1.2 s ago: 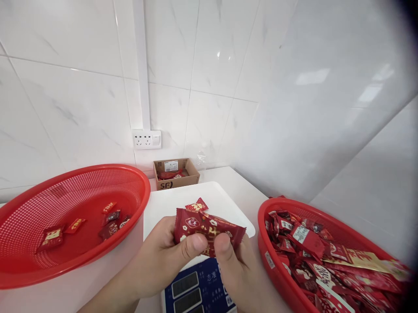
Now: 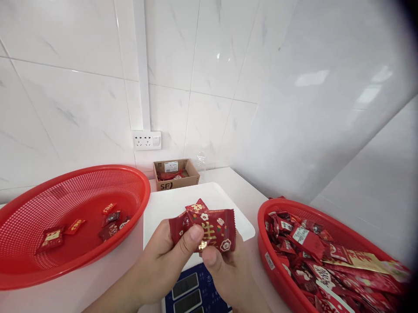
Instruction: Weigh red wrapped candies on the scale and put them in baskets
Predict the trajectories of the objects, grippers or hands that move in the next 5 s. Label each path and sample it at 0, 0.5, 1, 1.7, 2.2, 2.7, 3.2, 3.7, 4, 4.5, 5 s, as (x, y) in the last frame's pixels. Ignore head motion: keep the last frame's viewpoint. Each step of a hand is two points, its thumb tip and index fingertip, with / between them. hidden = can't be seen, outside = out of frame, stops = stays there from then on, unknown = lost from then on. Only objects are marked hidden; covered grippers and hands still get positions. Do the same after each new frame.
dark red floral candy packet: (205, 230) (210, 231) (211, 235) (211, 232) (216, 240) (217, 241) (218, 243) (221, 239) (221, 241) (220, 243) (203, 214)
left hand: (205, 222)/(223, 237) (206, 224)/(222, 234) (224, 253)/(236, 241) (205, 222)/(223, 235) (196, 224)/(217, 231) (203, 226)/(225, 242) (202, 223)/(207, 258) (206, 221)/(199, 253) (206, 223)/(198, 253) (205, 223)/(199, 254) (194, 205)/(201, 227)
right hand: (201, 248)/(177, 238) (210, 235)/(183, 230) (206, 231)/(189, 237) (204, 240)/(185, 229) (196, 242)/(196, 226) (197, 243)/(202, 224) (194, 248)/(193, 251) (208, 225)/(198, 238) (205, 226)/(200, 241) (204, 226)/(204, 248) (199, 221)/(184, 214)

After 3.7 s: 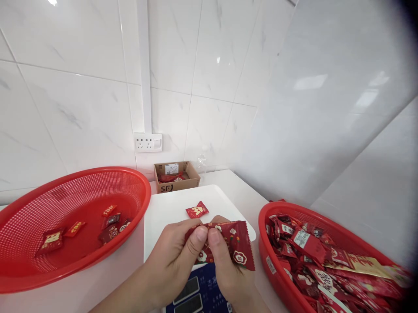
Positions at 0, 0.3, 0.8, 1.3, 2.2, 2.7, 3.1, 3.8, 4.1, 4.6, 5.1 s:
dark red floral candy packet: (222, 243) (222, 244) (221, 246) (205, 217) (215, 215) (218, 224) (223, 224) (223, 222) (218, 214) (218, 220) (215, 229)
left hand: (207, 224)/(200, 256) (207, 225)/(199, 256) (206, 226)/(200, 257) (195, 208)/(202, 230) (209, 216)/(203, 239) (208, 222)/(206, 247) (211, 226)/(220, 246) (213, 230)/(225, 229) (207, 222)/(220, 230) (208, 221)/(219, 230) (213, 222)/(210, 240)
right hand: (209, 228)/(199, 241) (206, 229)/(201, 244) (205, 229)/(205, 251) (200, 223)/(186, 217) (211, 217)/(197, 239) (206, 225)/(191, 242) (208, 221)/(198, 240) (206, 221)/(191, 217) (213, 214)/(198, 215) (209, 219)/(195, 228) (209, 215)/(195, 226)

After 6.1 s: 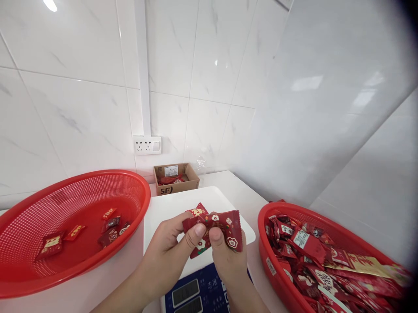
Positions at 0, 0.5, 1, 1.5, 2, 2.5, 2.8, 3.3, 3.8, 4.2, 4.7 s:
dark red floral candy packet: (213, 230) (211, 225) (213, 227) (212, 227) (209, 218) (208, 222) (213, 217) (209, 217) (206, 209) (213, 212) (218, 218)
left hand: (206, 219)/(204, 243) (204, 217)/(202, 241) (207, 220)/(202, 243) (206, 220)/(207, 224) (201, 215)/(203, 223) (198, 212)/(197, 220) (197, 212)/(196, 218) (198, 211)/(201, 214) (197, 210)/(197, 206) (203, 215)/(203, 216) (216, 231)/(219, 220)
right hand: (211, 224)/(194, 230) (208, 213)/(198, 215) (208, 221)/(206, 226) (204, 221)/(204, 222) (204, 215)/(196, 218) (198, 219)/(194, 223) (194, 218)/(193, 221) (189, 219)/(193, 224) (213, 209)/(206, 217) (210, 219)/(199, 232) (219, 222)/(200, 232)

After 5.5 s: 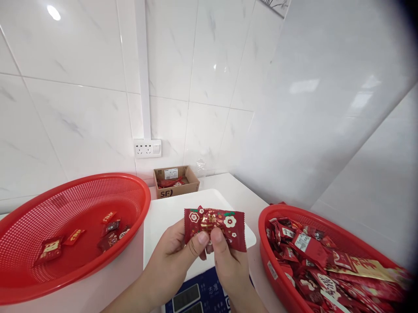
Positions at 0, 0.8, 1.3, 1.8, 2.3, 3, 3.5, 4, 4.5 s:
dark red floral candy packet: (214, 227) (211, 234) (203, 229) (204, 230) (210, 232) (215, 237) (213, 237) (214, 218) (211, 228)
left hand: (209, 228)/(215, 239) (211, 235)/(206, 262) (211, 237)/(208, 254) (209, 242)/(208, 255) (211, 233)/(214, 253) (219, 243)/(219, 261) (211, 229)/(227, 236) (189, 210)/(186, 202) (180, 208)/(176, 191)
right hand: (215, 224)/(201, 245) (212, 236)/(196, 258) (214, 226)/(201, 260) (217, 231)/(194, 261) (214, 229)/(199, 256) (216, 223)/(205, 249) (225, 222)/(205, 225) (217, 205)/(213, 212) (199, 215)/(206, 195)

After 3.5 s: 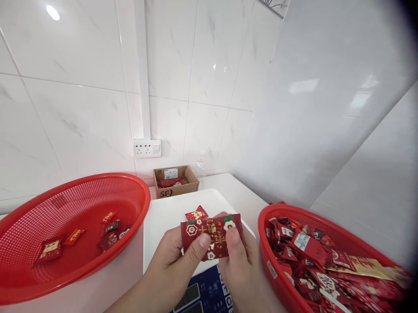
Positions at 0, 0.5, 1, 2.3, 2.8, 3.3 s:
dark red floral candy packet: (213, 237) (214, 218) (211, 228) (204, 229) stops
left hand: (211, 229)/(227, 235) (189, 210)/(186, 202) (179, 208)/(175, 191) (201, 215)/(194, 205) unknown
right hand: (224, 222)/(205, 224) (217, 205)/(213, 212) (199, 215)/(206, 195) (323, 309)/(292, 283) (334, 277)/(321, 277) (384, 288)/(360, 278)

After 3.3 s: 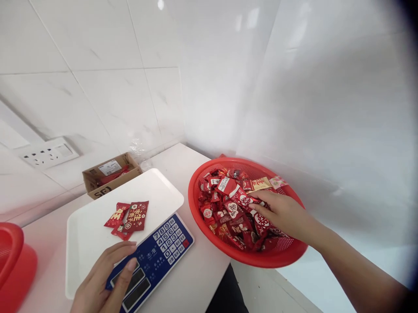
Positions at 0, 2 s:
left hand: (130, 261)/(131, 250) outside
right hand: (252, 201)/(246, 198) (226, 196)/(213, 185)

